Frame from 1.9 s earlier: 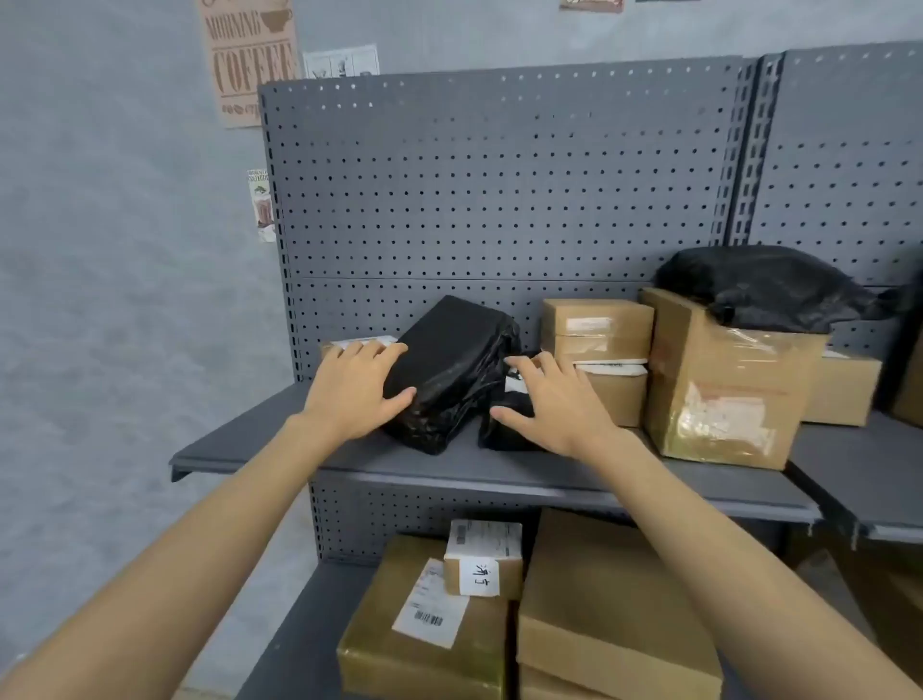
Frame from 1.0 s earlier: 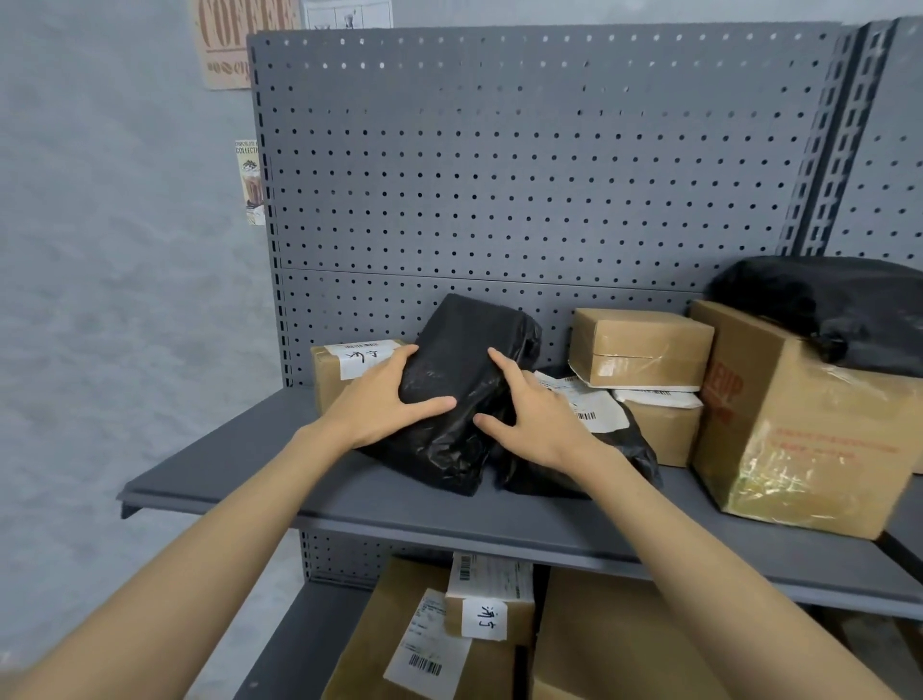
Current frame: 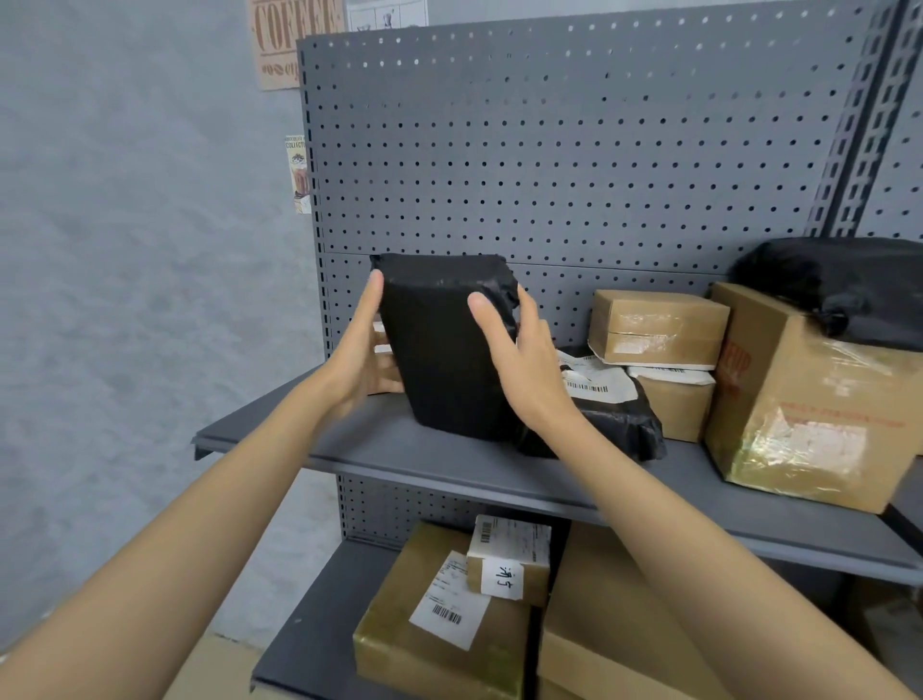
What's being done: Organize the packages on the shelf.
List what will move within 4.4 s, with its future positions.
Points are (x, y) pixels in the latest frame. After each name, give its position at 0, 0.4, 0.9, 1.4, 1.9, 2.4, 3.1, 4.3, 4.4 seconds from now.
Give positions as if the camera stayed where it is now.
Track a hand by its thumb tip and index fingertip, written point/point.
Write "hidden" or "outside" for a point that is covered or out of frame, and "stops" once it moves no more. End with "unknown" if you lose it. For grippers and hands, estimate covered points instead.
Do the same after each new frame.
large black mailer bag: (447, 346) (435, 362) (435, 387) (462, 360) (412, 316) (477, 323) (442, 297) (438, 427) (438, 427)
left hand: (378, 271)/(423, 299) (373, 301)/(409, 325) (399, 383)/(406, 348) (399, 430)/(411, 335) (417, 399)/(403, 329) (428, 326)/(429, 296) (399, 303)/(398, 315) (373, 374)/(354, 360) (371, 362)/(355, 348)
right hand: (475, 294)/(510, 273) (483, 299)/(480, 335) (481, 391)/(499, 336) (493, 425)/(497, 345) (466, 411)/(476, 312) (491, 340)/(505, 313) (537, 245)/(506, 272) (434, 345)/(466, 331) (424, 338)/(452, 331)

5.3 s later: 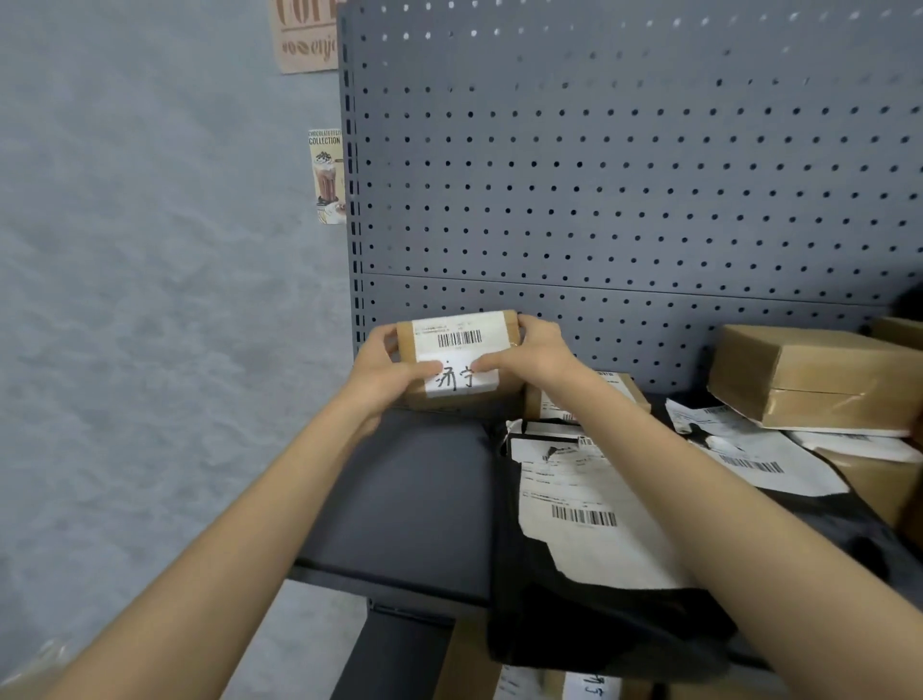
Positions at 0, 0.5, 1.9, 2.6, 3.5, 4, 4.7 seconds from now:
small labeled cardboard box: (459, 358) (591, 324) (834, 334) (667, 342) (453, 369) (445, 410) (431, 403)
left hand: (440, 369)/(411, 331) (526, 369)/(471, 272) (663, 284)/(626, 244) (489, 321)/(496, 273) (396, 366)/(391, 323) (421, 418)/(423, 378) (561, 411)/(537, 382)
right hand: (465, 368)/(494, 335) (572, 358)/(637, 278) (731, 325)/(776, 304) (630, 436)/(657, 357) (499, 359)/(530, 314) (469, 393)/(482, 380) (598, 421)/(627, 385)

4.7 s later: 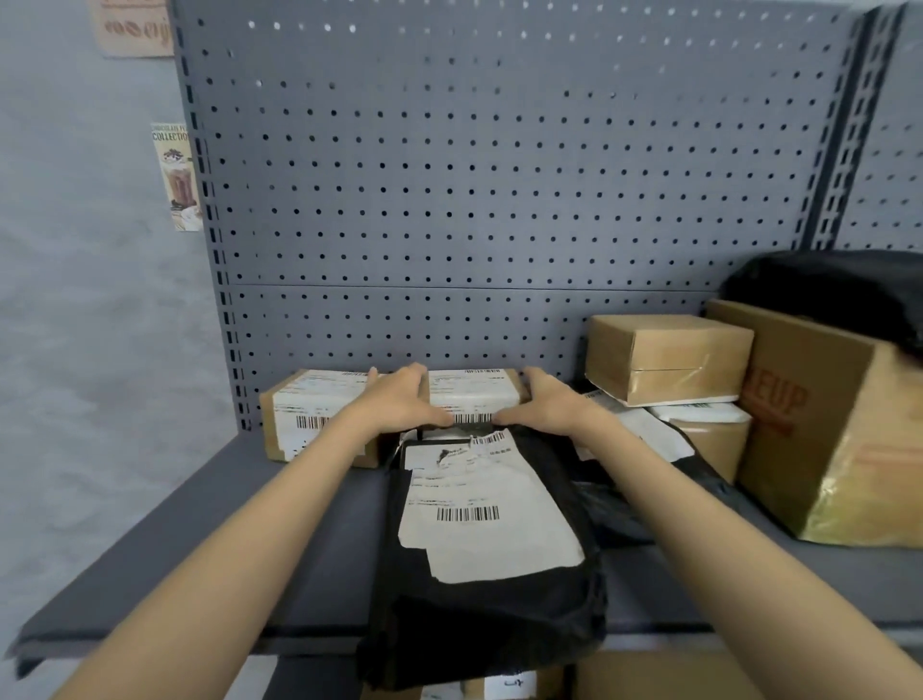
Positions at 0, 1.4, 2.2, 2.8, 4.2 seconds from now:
small labeled cardboard box: (470, 397) (602, 368) (583, 349) (573, 346) (468, 383)
left hand: (453, 412)/(430, 386) (479, 321)/(439, 293) (415, 372)/(429, 334) (414, 387)/(403, 315) (418, 378)/(400, 347)
right hand: (490, 418)/(516, 379) (574, 338)/(581, 321) (536, 385)/(564, 312) (552, 414)/(593, 363) (502, 394)/(503, 345)

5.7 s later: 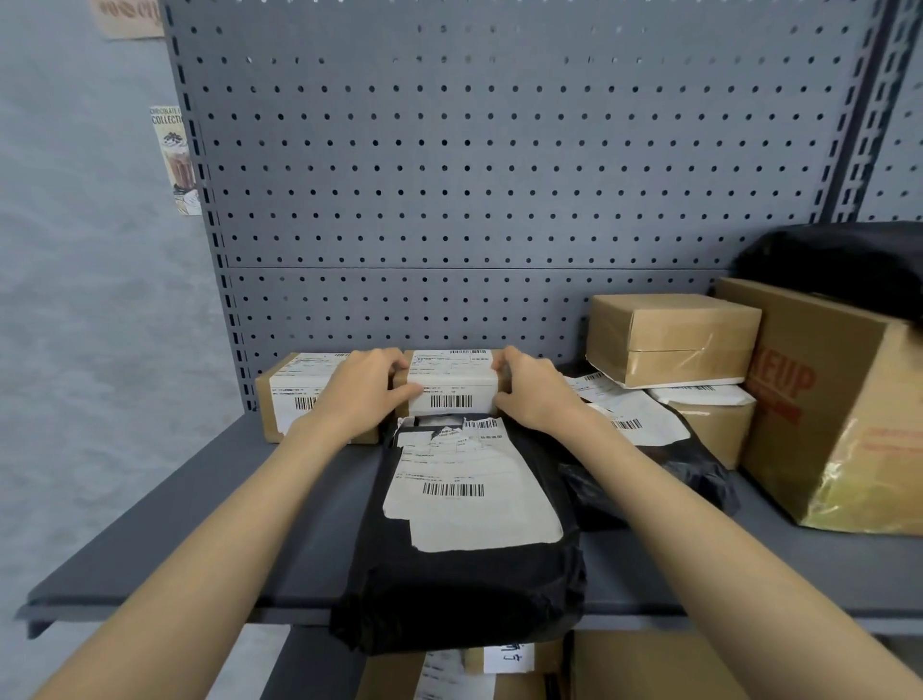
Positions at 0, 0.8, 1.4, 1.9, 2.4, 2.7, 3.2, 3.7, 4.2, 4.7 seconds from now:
small labeled cardboard box: (451, 382) (470, 394) stops
taped cardboard box with large label: (672, 339) (672, 339) (661, 341) (667, 325) (629, 282) (612, 305) (620, 333) (625, 303) (614, 301) (598, 301)
left hand: (422, 379)/(401, 372) (602, 387)/(573, 330) (622, 405)/(585, 301) (635, 357)/(647, 301) (556, 278)/(548, 232) (547, 317)/(553, 275) (530, 319)/(550, 293) (555, 315)/(557, 305) (545, 320)/(554, 293) (538, 262)/(556, 300)
right hand: (500, 395)/(495, 365) (624, 360)/(617, 324) (647, 377)/(701, 290) (632, 378)/(698, 297) (652, 318)/(711, 266) (666, 329)/(671, 288) (672, 352)/(693, 330) (685, 336)/(710, 276) (672, 316)/(688, 254) (671, 289)/(647, 289)

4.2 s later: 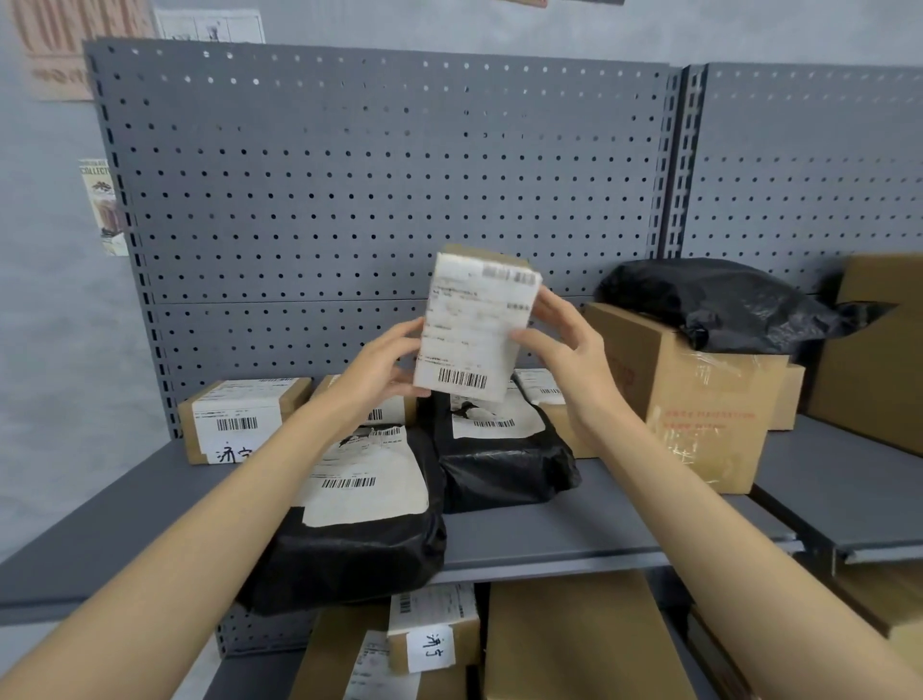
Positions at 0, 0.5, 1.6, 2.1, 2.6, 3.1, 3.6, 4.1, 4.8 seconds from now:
taped cardboard box with large label: (477, 323) (461, 324) (315, 352) (176, 430) (217, 470) (212, 461) stops
black mailer bag with torn label: (502, 447) (502, 447) (502, 447) (502, 447) (502, 447) (502, 447) (493, 444) (486, 359) (501, 330)
left hand: (425, 340)/(437, 319) (413, 294)/(432, 324) (267, 314)/(301, 325) (124, 385)/(153, 406) (199, 423)/(207, 443) (422, 375)/(401, 349) (481, 431)/(463, 418) (463, 399)/(424, 333) (462, 421)/(441, 305)
right hand: (512, 333)/(525, 287) (505, 313)/(502, 313) (342, 376)/(376, 325) (200, 464)/(233, 377) (250, 484)/(269, 406) (478, 392)/(500, 363) (498, 442)/(512, 420) (499, 403)/(525, 346) (509, 399)/(541, 327)

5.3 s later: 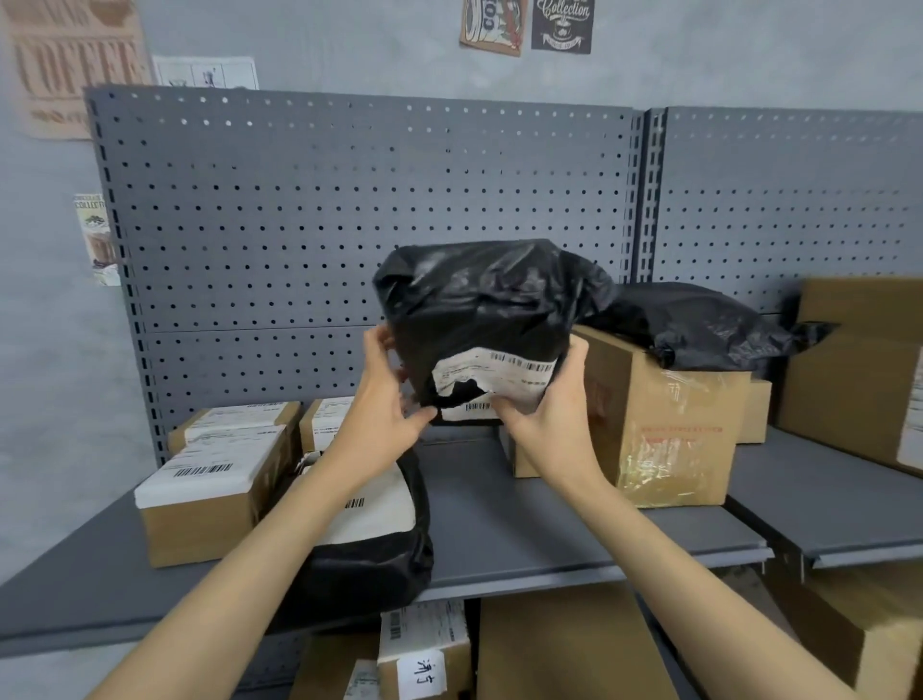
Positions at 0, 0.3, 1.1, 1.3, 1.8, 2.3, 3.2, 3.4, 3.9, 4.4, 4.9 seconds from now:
black mailer bag with torn label: (487, 329) (414, 313) (463, 380) (461, 344) (477, 348) (479, 448) (481, 480) stops
cardboard box with white top label: (518, 453) (518, 453) (518, 453) (518, 453) (518, 453) (518, 453) (551, 423) (554, 415) (558, 347) (572, 309) (556, 302)
left hand: (441, 401)/(416, 321) (430, 389)/(424, 359) (411, 310)/(411, 352) (396, 295)/(407, 333) (418, 323)/(422, 348) (448, 447)/(430, 423) (547, 427)/(517, 393) (546, 422)/(515, 389) (528, 380)/(514, 363) (544, 362)/(524, 312) (529, 383)/(493, 297)
right hand: (492, 392)/(535, 341) (490, 384)/(497, 317) (488, 348)/(493, 363) (502, 292)/(486, 323) (521, 290)/(506, 323) (489, 445)/(492, 422) (546, 413)/(567, 406) (546, 411)/(567, 397) (547, 382)/(568, 328) (563, 363)/(593, 307) (554, 373)/(577, 306)

